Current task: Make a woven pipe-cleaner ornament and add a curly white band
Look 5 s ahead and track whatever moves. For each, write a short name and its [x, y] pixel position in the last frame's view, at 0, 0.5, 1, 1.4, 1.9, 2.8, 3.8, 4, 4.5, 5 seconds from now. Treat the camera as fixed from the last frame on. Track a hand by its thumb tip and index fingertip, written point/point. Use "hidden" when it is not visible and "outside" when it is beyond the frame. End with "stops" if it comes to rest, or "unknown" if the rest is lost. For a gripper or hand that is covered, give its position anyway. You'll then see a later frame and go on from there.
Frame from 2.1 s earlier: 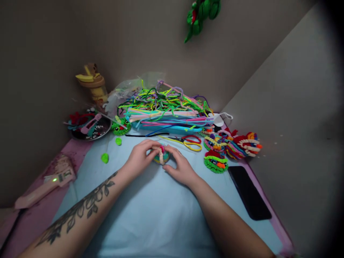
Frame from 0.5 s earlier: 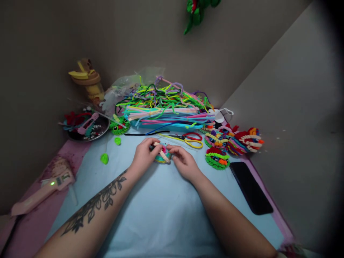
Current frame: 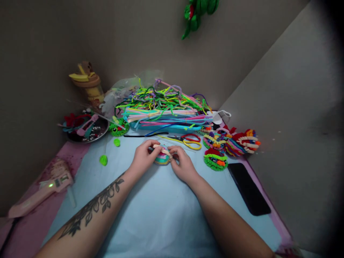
curly white pipe-cleaner band: [164, 150] [163, 150] [160, 151] [159, 151] [158, 151] [151, 152] [156, 154] [156, 154] [159, 154] [167, 150]
left hand: [161, 147]/[160, 146] [159, 148]/[158, 147] [158, 147]/[157, 146] [158, 147]/[157, 147] [156, 148]/[156, 147] [144, 148]/[145, 153] [151, 152]/[151, 148] [155, 161]/[153, 148] [162, 163]/[156, 146] [163, 158]/[157, 144]
right hand: [172, 159]/[169, 155] [171, 155]/[168, 151] [170, 156]/[161, 153] [170, 157]/[161, 153] [163, 155]/[159, 155] [161, 155]/[158, 156] [163, 156]/[159, 157] [162, 157]/[159, 157] [167, 161]/[161, 157] [167, 162]/[166, 151]

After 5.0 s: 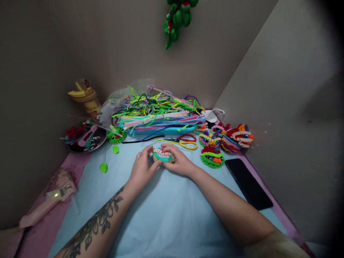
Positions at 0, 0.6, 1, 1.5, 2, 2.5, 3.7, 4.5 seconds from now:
multicolored woven pipe-cleaner ornament: [163, 156] [165, 158] [167, 157] [159, 159] [159, 161] [160, 166] [157, 154] [154, 152]
curly white pipe-cleaner band: [163, 153] [166, 153] [167, 152] [159, 154] [158, 157] [159, 163] [162, 161] [161, 159]
left hand: [159, 161]/[153, 148] [155, 153]/[152, 151] [157, 154]/[156, 151] [152, 154]/[152, 151] [152, 155]/[153, 152] [155, 158]/[158, 155] [163, 164]/[163, 162] [160, 164]/[162, 161]
right hand: [164, 164]/[162, 153] [167, 167]/[166, 154] [168, 166]/[169, 153] [165, 163]/[164, 159] [165, 162]/[162, 163] [165, 169]/[161, 169] [165, 163]/[162, 162] [165, 161]/[163, 161]

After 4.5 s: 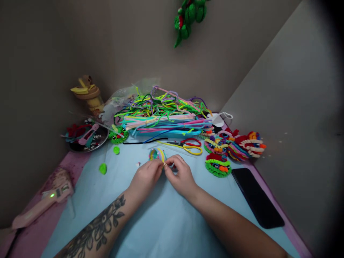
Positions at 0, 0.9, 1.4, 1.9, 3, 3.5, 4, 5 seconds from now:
multicolored woven pipe-cleaner ornament: [157, 156] [158, 157] [162, 161] [163, 164] [162, 168] [161, 173] [159, 180] [160, 165]
curly white pipe-cleaner band: [164, 165] [166, 167] [167, 169] [167, 172] [165, 176] [164, 180] [160, 185] [160, 165]
left hand: [162, 170]/[165, 167] [161, 168]/[160, 168] [161, 168]/[159, 168] [161, 169]/[159, 168] [159, 172]/[158, 175] [158, 173]/[154, 175] [159, 172]/[151, 173] [153, 158]/[148, 155]
right hand: [168, 167]/[165, 167] [169, 165]/[169, 166] [170, 162]/[167, 163] [172, 167]/[168, 169] [170, 169]/[162, 170] [167, 171]/[163, 173] [166, 174]/[163, 178] [179, 161]/[172, 149]

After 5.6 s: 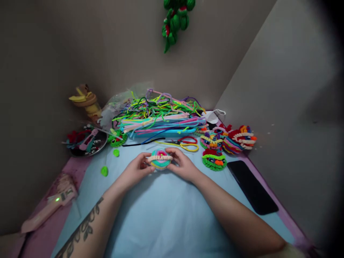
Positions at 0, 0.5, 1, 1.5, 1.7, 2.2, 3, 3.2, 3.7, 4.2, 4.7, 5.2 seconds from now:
multicolored woven pipe-cleaner ornament: [160, 160] [157, 165] [159, 165] [158, 165] [157, 166] [156, 166] [161, 168] [162, 170] [163, 169] [162, 171] [160, 170] [158, 171]
curly white pipe-cleaner band: [160, 158] [157, 164] [158, 168] [158, 167] [158, 166] [154, 165] [157, 169] [158, 173] [159, 172] [161, 192] [156, 193] [144, 167]
left hand: [156, 168]/[153, 157] [154, 167]/[154, 164] [158, 167]/[158, 167] [156, 165]/[156, 165] [153, 162]/[152, 163] [151, 171]/[153, 166] [154, 171]/[158, 168] [155, 171]/[158, 168] [156, 171]/[159, 168] [155, 173]/[161, 168] [156, 204]/[154, 195] [147, 166]/[146, 166]
right hand: [166, 165]/[165, 152] [164, 167]/[158, 162] [162, 168]/[158, 170] [162, 168]/[158, 168] [162, 169]/[157, 165] [158, 171]/[154, 167] [160, 170]/[156, 164] [160, 172]/[152, 159] [160, 173]/[157, 163] [164, 166]/[155, 159] [163, 165]/[157, 159] [168, 160]/[166, 162]

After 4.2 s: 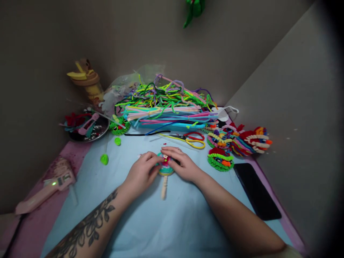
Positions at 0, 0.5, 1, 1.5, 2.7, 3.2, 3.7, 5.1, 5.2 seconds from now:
multicolored woven pipe-cleaner ornament: [166, 166] [164, 164] [162, 165] [159, 166] [165, 175] [166, 176] [162, 179] [164, 181] [164, 182]
curly white pipe-cleaner band: [164, 187] [158, 188] [148, 160] [147, 157] [163, 163] stops
left hand: [159, 167]/[166, 163] [157, 199]/[155, 190] [151, 159]/[149, 158] [151, 155]/[152, 153] [162, 167]/[163, 166] [160, 166]/[161, 166] [160, 165]/[160, 163] [160, 166]/[162, 165] [160, 166]/[163, 164]
right hand: [168, 161]/[160, 153] [168, 160]/[162, 153] [174, 155]/[171, 157] [171, 157]/[170, 151] [166, 163]/[166, 164] [165, 164]/[165, 165] [163, 168]/[162, 167] [164, 165]/[166, 170] [164, 165]/[166, 170]

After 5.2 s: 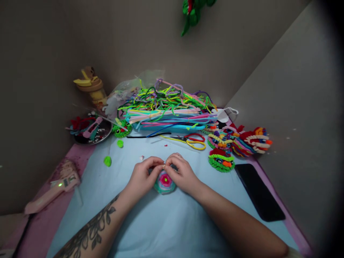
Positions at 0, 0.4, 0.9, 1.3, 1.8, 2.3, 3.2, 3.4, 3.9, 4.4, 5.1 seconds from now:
multicolored woven pipe-cleaner ornament: [166, 182] [165, 179] [163, 178] [164, 170] [163, 165] [168, 165] [164, 162] [167, 163] [163, 159] [165, 160] [162, 164]
curly white pipe-cleaner band: [164, 165] [164, 164] [164, 166] [157, 163] [161, 163] [172, 163] [164, 153] [165, 152] [165, 150] [166, 154] [165, 163]
left hand: [162, 166]/[164, 165] [160, 164]/[161, 162] [157, 164]/[160, 160] [155, 164]/[158, 164] [160, 166]/[153, 155] [164, 166]/[161, 158] [168, 168]/[167, 162] [169, 170]/[168, 163] [166, 165]/[163, 156] [154, 159]/[147, 153] [158, 164]/[164, 162]
right hand: [165, 166]/[167, 171] [167, 165]/[166, 165] [169, 170]/[165, 160] [172, 176]/[165, 155] [171, 165]/[170, 152] [169, 179]/[167, 149] [172, 158]/[168, 160] [174, 156]/[170, 159] [170, 159]/[170, 152] [168, 169]/[167, 151] [165, 166]/[163, 162]

